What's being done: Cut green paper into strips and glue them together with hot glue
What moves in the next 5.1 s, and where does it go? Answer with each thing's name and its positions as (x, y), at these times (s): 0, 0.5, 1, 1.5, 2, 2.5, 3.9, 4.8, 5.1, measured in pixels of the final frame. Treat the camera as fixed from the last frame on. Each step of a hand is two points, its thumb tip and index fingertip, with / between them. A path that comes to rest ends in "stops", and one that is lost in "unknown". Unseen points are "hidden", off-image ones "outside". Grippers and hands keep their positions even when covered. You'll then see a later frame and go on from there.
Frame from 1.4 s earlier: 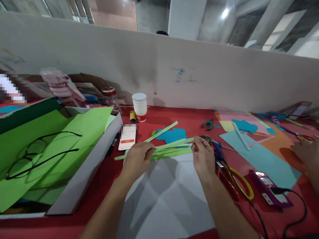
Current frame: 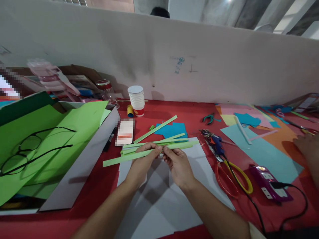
light green paper strip: (149, 153) (135, 143) (169, 139) (167, 147) (164, 141) (160, 139) hidden hidden hidden
light green paper strip: (155, 130) (155, 130) (155, 130) (155, 130) (155, 130) (155, 130) (180, 130) (183, 134) (188, 135)
small pleated green paper piece: (152, 127) (152, 127) (152, 127) (152, 127) (152, 127) (152, 127) (152, 127) (152, 127) (154, 157)
left hand: (162, 147)/(159, 153) (146, 138)/(144, 143) (150, 139)/(146, 143) (158, 147)/(163, 149) (150, 145)/(154, 148) (143, 144)/(148, 146) (155, 147)/(160, 147) (148, 144)/(148, 145) (150, 160)/(155, 159)
right hand: (164, 147)/(165, 150) (193, 131)/(195, 135) (178, 138)/(180, 142) (165, 145)/(165, 153) (190, 132)/(193, 136) (192, 132)/(192, 133) (164, 146)/(163, 143) (201, 129)/(205, 133) (213, 125)/(215, 131)

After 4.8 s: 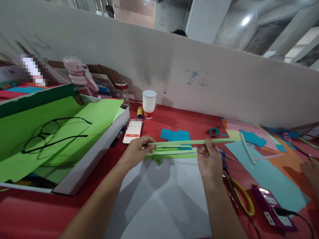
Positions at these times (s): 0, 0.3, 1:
light green paper strip: (191, 142) (194, 145) (184, 151)
small pleated green paper piece: (158, 160) (157, 161) (155, 140)
left hand: (155, 147)/(155, 148) (154, 163)/(159, 163) (150, 141)/(154, 135)
right hand: (209, 140)/(212, 144) (220, 138)/(221, 144) (199, 142)/(199, 144)

